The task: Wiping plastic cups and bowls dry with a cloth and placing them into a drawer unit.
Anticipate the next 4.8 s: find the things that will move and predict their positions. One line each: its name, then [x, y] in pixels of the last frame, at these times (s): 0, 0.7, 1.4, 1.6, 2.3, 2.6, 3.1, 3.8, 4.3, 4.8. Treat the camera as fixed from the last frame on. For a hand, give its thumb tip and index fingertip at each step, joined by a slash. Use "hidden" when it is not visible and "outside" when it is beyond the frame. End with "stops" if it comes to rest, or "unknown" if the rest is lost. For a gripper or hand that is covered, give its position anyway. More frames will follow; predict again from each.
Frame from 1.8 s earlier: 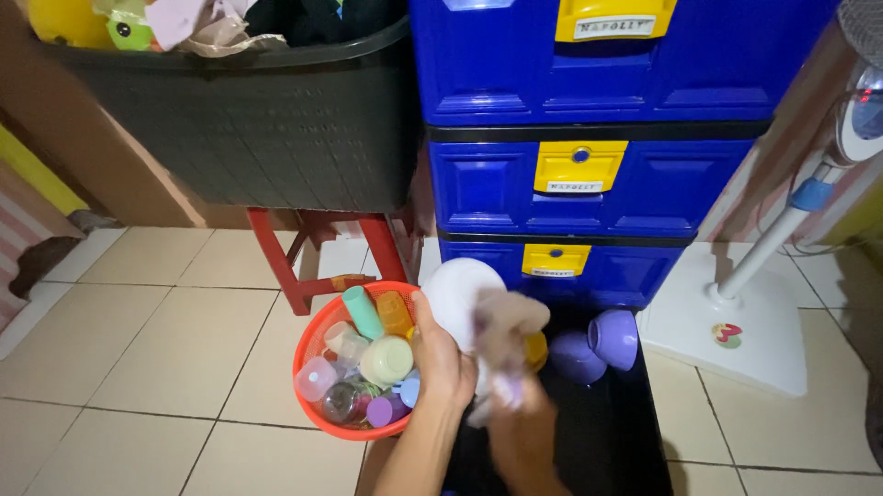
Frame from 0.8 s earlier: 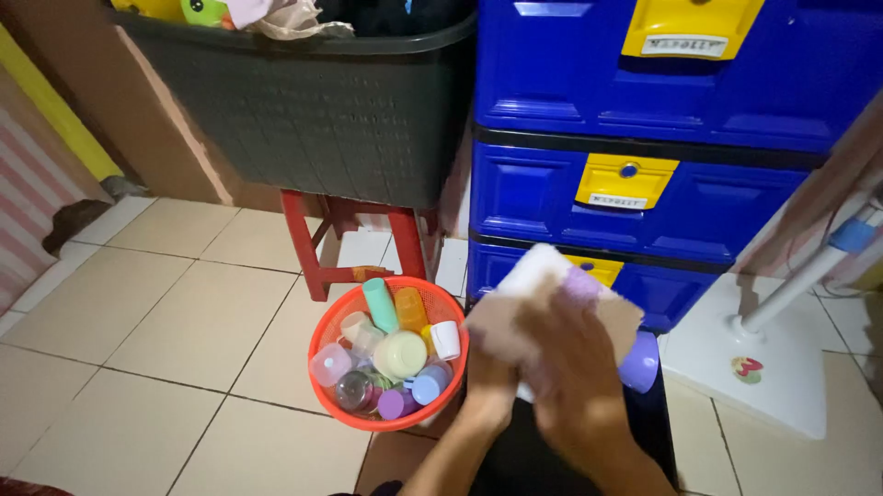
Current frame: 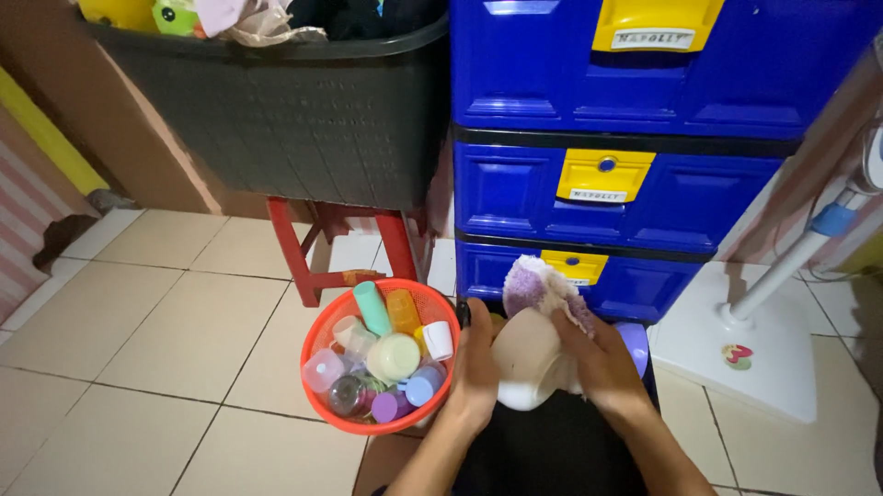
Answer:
white plastic bowl: [528, 358] [485, 309] [550, 336] [548, 344] [542, 373] [523, 382] [512, 367] [478, 290] [510, 296] [497, 270]
white and purple cloth: [549, 295] [543, 334] [551, 282] [523, 300] [548, 307] [539, 304] [537, 295] [537, 297] [570, 286] [540, 296]
left hand: [469, 302]/[524, 330] [433, 292]/[471, 281] [545, 332]/[555, 354] [478, 316]/[502, 309] [538, 340]/[543, 348] [524, 333]/[538, 332] [495, 323]/[512, 322] [442, 297]/[469, 274] [461, 308]/[497, 293] [452, 300]/[496, 284]
right hand: [557, 322]/[546, 309] [537, 336]/[523, 332] [556, 316]/[556, 277] [516, 339]/[524, 298] [556, 328]/[555, 296] [542, 339]/[549, 297] [530, 339]/[520, 302] [521, 347]/[532, 302] [565, 307]/[576, 285] [524, 343]/[547, 298]

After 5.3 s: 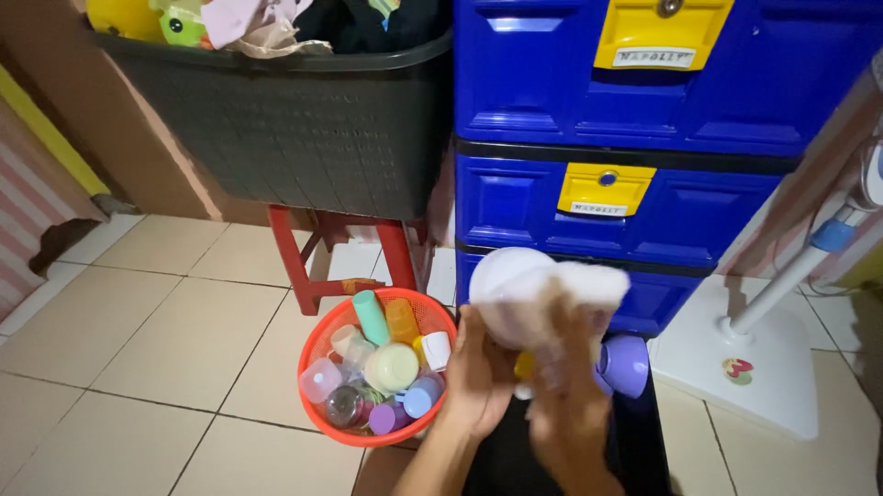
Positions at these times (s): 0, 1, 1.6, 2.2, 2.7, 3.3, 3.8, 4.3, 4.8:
white plastic bowl: [510, 287] [527, 348] [526, 354] [495, 319] [557, 351] [530, 347] [519, 348] [507, 351] [500, 393]
white and purple cloth: [559, 306] [576, 324] [566, 319] [547, 352] [570, 291] [558, 304] [567, 323] [532, 317] [521, 320]
left hand: [464, 310]/[502, 295] [471, 310]/[505, 311] [490, 317]/[510, 330] [439, 306]/[476, 293] [543, 348]/[547, 355] [504, 321]/[518, 338] [467, 312]/[499, 312] [459, 311]/[497, 309] [498, 333]/[510, 321]
right hand: [560, 347]/[575, 310] [586, 328]/[568, 315] [572, 331]/[560, 317] [547, 358]/[539, 341] [583, 306]/[566, 305] [567, 325]/[561, 299] [573, 336]/[566, 329] [544, 341]/[547, 301] [510, 382]/[500, 333]

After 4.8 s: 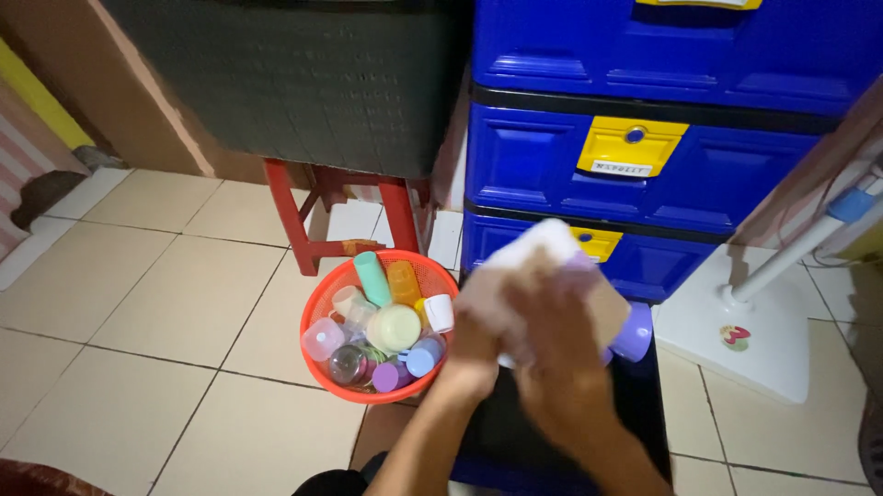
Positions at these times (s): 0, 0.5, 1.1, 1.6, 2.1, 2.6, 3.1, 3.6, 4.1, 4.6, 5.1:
white plastic bowl: [508, 358] [523, 368] [497, 322] [473, 278] [482, 313] [534, 321] [562, 398] [572, 413] [577, 415] [587, 413] [585, 414]
white and purple cloth: [541, 282] [550, 293] [545, 288] [523, 382] [462, 472] stops
left hand: [507, 297]/[519, 285] [510, 301]/[522, 302] [476, 290]/[498, 277] [424, 268]/[448, 251] [436, 285]/[458, 281] [503, 287]/[525, 290] [496, 371]/[497, 372] [544, 416]/[539, 418] [541, 415]/[534, 418] [539, 418]/[534, 419] [534, 417]/[534, 413]
right hand: [522, 348]/[514, 297] [542, 326]/[539, 293] [506, 353]/[499, 312] [538, 378]/[534, 355] [505, 431]/[519, 410] [536, 367]/[533, 281] [568, 428]/[557, 372] [581, 454]/[558, 394] [582, 449]/[565, 399] [602, 433]/[570, 401] [601, 439]/[567, 403]

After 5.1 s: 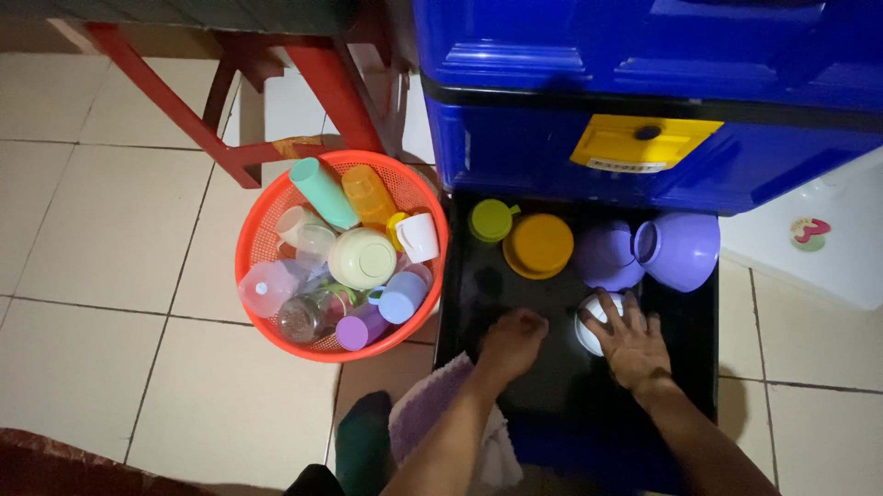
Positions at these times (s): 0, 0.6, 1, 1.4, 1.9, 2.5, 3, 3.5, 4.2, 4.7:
white and purple cloth: [441, 422] [441, 422] [441, 422] [441, 422] [441, 422] [441, 422] [441, 422] [441, 422] [452, 359] [647, 315]
cream plastic mug: [298, 226] [298, 226] [298, 226] [298, 226] [298, 226] [300, 214] [301, 221] [345, 196] [354, 173] [375, 278]
left hand: [540, 331]/[540, 323] [484, 243]/[486, 237] [322, 228]/[329, 229] [334, 255]/[330, 255] [348, 258]/[350, 261] [312, 255]/[307, 251] [285, 240]/[286, 239] [325, 202]/[357, 208] [308, 131]/[382, 126] [271, 172]/[432, 165]
right hand: [618, 351]/[581, 311] [522, 314]/[518, 282] [390, 308]/[390, 282] [334, 331]/[323, 299] [348, 270]/[351, 244] [315, 235]/[305, 211] [292, 242]/[304, 207] [350, 223]/[385, 174] [473, 351]/[469, 331] [679, 218]/[663, 137]

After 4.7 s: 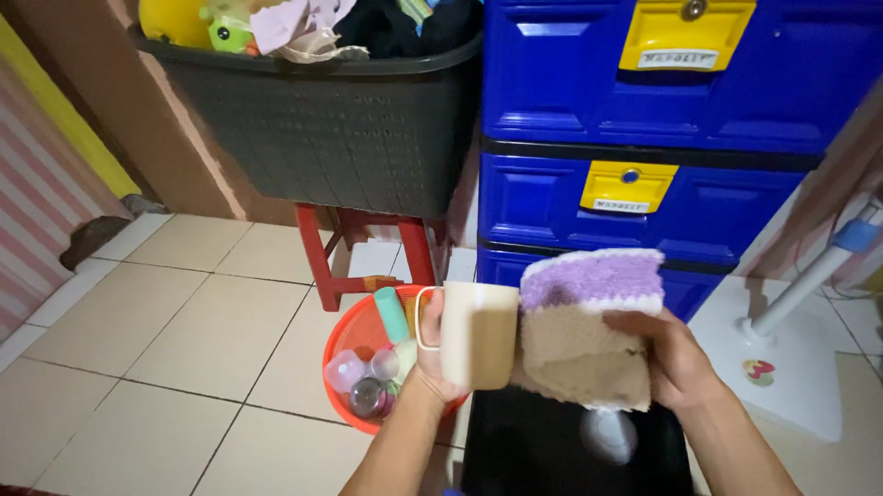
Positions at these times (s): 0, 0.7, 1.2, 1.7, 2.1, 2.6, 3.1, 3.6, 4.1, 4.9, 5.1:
white and purple cloth: [588, 328] [568, 332] [547, 323] [559, 319] [557, 328] [587, 325] [548, 334] [544, 328] [551, 337] [556, 359] [546, 336]
cream plastic mug: [477, 335] [481, 329] [475, 323] [486, 323] [464, 321] [508, 325] [504, 332] [498, 329] [500, 323] [504, 315] [497, 301]
left hand: [434, 289]/[500, 291] [437, 290]/[494, 290] [430, 290]/[487, 286] [445, 289]/[495, 288] [418, 288]/[483, 284] [475, 294]/[508, 292] [490, 310]/[497, 294] [493, 317]/[507, 304] [486, 314]/[518, 303] [476, 301]/[519, 303] [492, 307]/[493, 304]
right hand: [609, 314]/[602, 286] [596, 338]/[589, 309] [568, 369]/[576, 340] [551, 372]/[548, 327] [531, 396]/[529, 346] [601, 363]/[589, 321] [575, 348]/[557, 322] [564, 344]/[562, 323] [547, 386]/[549, 326] [545, 383]/[542, 357] [558, 365]/[555, 331]

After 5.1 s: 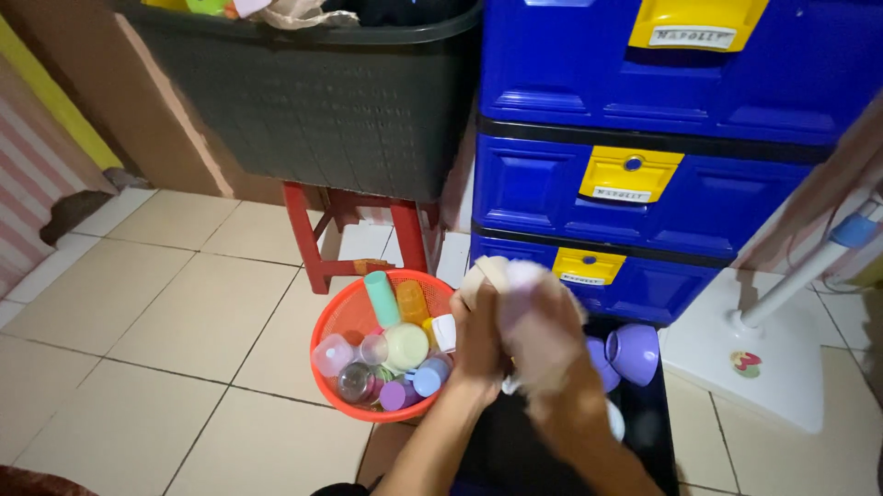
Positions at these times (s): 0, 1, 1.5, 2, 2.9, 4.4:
white and purple cloth: [535, 320] [589, 331] [587, 337] [555, 342] [588, 309] [553, 315]
cream plastic mug: [486, 280] [531, 344] [512, 300] [493, 288] [524, 326] hidden
left hand: [481, 286]/[483, 283] [503, 296]/[524, 294] [534, 307]/[492, 283] [513, 296]/[471, 273] [494, 290]/[497, 273] [478, 287]/[499, 287]
right hand: [547, 345]/[545, 311] [548, 355]/[556, 306] [589, 323]/[571, 320] [543, 354]/[543, 315] [555, 320]/[550, 298] [549, 343]/[546, 309]

